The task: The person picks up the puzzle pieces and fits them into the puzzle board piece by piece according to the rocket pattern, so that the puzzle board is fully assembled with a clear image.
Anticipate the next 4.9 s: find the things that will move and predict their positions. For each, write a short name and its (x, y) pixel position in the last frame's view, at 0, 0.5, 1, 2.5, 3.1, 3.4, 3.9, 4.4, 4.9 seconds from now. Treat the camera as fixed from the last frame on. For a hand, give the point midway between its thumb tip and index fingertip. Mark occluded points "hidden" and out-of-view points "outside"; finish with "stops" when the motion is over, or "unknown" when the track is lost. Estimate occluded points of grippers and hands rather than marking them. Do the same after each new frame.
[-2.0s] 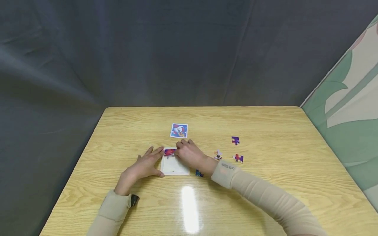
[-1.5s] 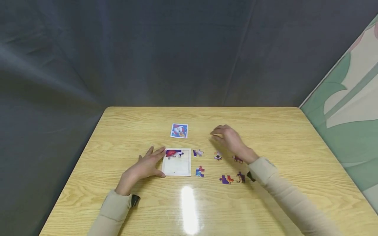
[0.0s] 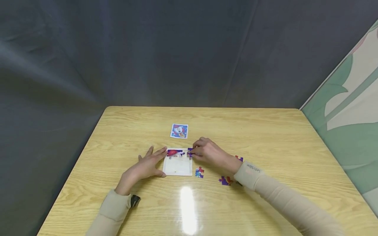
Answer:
white and purple edge puzzle piece: hidden hidden (196, 154) (171, 160) stops
white puzzle piece with black spot: hidden hidden hidden (218, 156) (218, 156) (218, 157) (218, 157) (217, 157) (206, 154)

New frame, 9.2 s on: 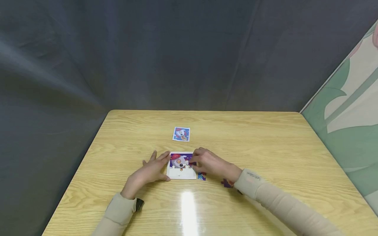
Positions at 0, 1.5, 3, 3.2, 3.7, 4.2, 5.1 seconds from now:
blue and red corner puzzle piece: (202, 176) (202, 175) (173, 174) stops
purple and orange edge puzzle piece: (227, 184) (227, 184) (227, 184) (227, 184) (227, 184) (227, 184) (219, 181)
right hand: (196, 166) (207, 176) (179, 177) (179, 176) (178, 175) (219, 170) (221, 182)

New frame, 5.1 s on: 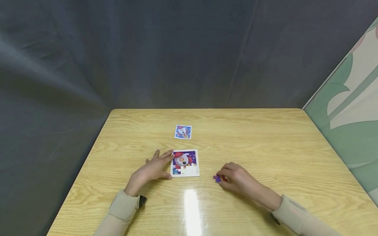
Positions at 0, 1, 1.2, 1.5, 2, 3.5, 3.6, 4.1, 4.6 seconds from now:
purple and orange edge puzzle piece: (220, 178) (183, 171) stops
purple and yellow corner puzzle piece: (245, 177) (245, 177) (245, 177) (245, 177) (245, 177) (251, 179) (250, 179) (249, 179) (235, 180)
right hand: (222, 179) (187, 172) (187, 172) (189, 172) (197, 168) (247, 180) (248, 180) (247, 181) (235, 181)

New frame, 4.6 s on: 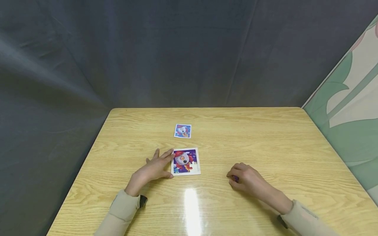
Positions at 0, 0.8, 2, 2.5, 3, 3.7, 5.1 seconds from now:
purple and yellow corner puzzle piece: (234, 178) (232, 179) (231, 178) (231, 177) (231, 178) (231, 177) (198, 168)
right hand: (234, 180) (233, 181) (233, 180) (233, 179) (232, 179) (233, 177) (202, 170)

